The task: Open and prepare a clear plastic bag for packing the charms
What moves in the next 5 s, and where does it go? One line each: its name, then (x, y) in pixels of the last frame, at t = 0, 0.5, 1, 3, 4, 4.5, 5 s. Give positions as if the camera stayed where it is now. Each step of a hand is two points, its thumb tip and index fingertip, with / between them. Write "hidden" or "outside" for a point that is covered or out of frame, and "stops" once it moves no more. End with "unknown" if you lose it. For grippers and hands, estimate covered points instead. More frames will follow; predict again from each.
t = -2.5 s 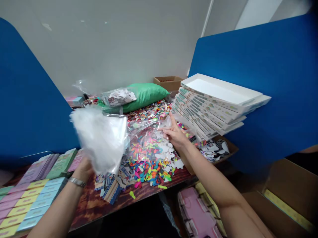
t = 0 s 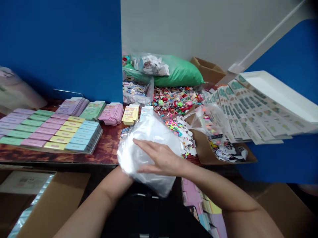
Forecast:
stack of clear plastic bags: (151, 151) (157, 136) (214, 179) (198, 197) (192, 188) (181, 183) (188, 184)
right hand: (139, 169)/(131, 143) (147, 166)/(150, 143) (235, 186)/(242, 169) (245, 219)/(245, 211) (242, 216)/(242, 214) (226, 208)/(225, 207) (199, 172)/(202, 166)

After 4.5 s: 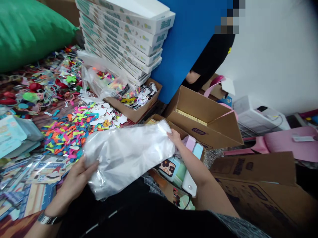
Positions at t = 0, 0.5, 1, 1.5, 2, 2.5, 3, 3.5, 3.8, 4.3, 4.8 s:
stack of clear plastic bags: (129, 157) (127, 157) (126, 160) (129, 161) (129, 161) (134, 153) (135, 152) (131, 154) (132, 154) (132, 161) (132, 161)
single clear plastic bag: hidden hidden hidden (111, 145) (108, 143) (104, 143) (101, 144) (96, 148) (99, 146) (110, 147) (122, 143)
left hand: (103, 165)/(99, 155) (102, 161)/(98, 149) (100, 160)/(101, 150) (109, 149)/(109, 155) (100, 150)/(104, 149) (94, 152)/(97, 150) (84, 145)/(86, 145) (81, 143)/(81, 147) (88, 150)/(88, 149) (109, 154)/(108, 143) (117, 150)/(116, 152)
right hand: (168, 133)/(168, 133) (137, 133)/(137, 125) (111, 144)/(109, 142) (112, 127)/(112, 129) (112, 132)/(108, 120) (106, 170)/(97, 168) (105, 183)/(100, 179) (109, 191)/(100, 189) (92, 197)/(97, 155) (120, 147)/(118, 135) (136, 130)/(133, 130)

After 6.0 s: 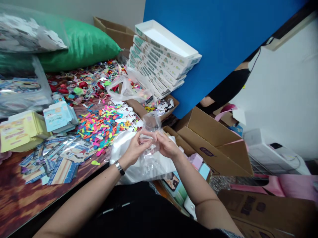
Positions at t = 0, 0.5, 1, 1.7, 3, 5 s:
stack of clear plastic bags: (142, 162) (142, 162) (142, 161) (147, 158) (147, 156) (160, 150)
single clear plastic bag: (151, 134) (150, 138) (149, 131) (134, 145) hidden hidden
right hand: (158, 133)/(157, 139) (160, 130)/(160, 136) (155, 129)/(154, 135) (125, 161)/(124, 154) (134, 165)/(132, 152) (187, 143)/(180, 132)

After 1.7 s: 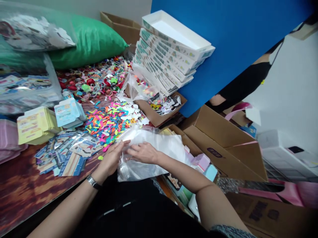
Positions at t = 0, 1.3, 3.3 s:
stack of clear plastic bags: (152, 155) (152, 154) (165, 148)
left hand: (127, 140)/(130, 141) (132, 155)/(129, 151) unknown
right hand: (130, 158)/(129, 151) (139, 162)/(137, 149) (195, 143)/(188, 130)

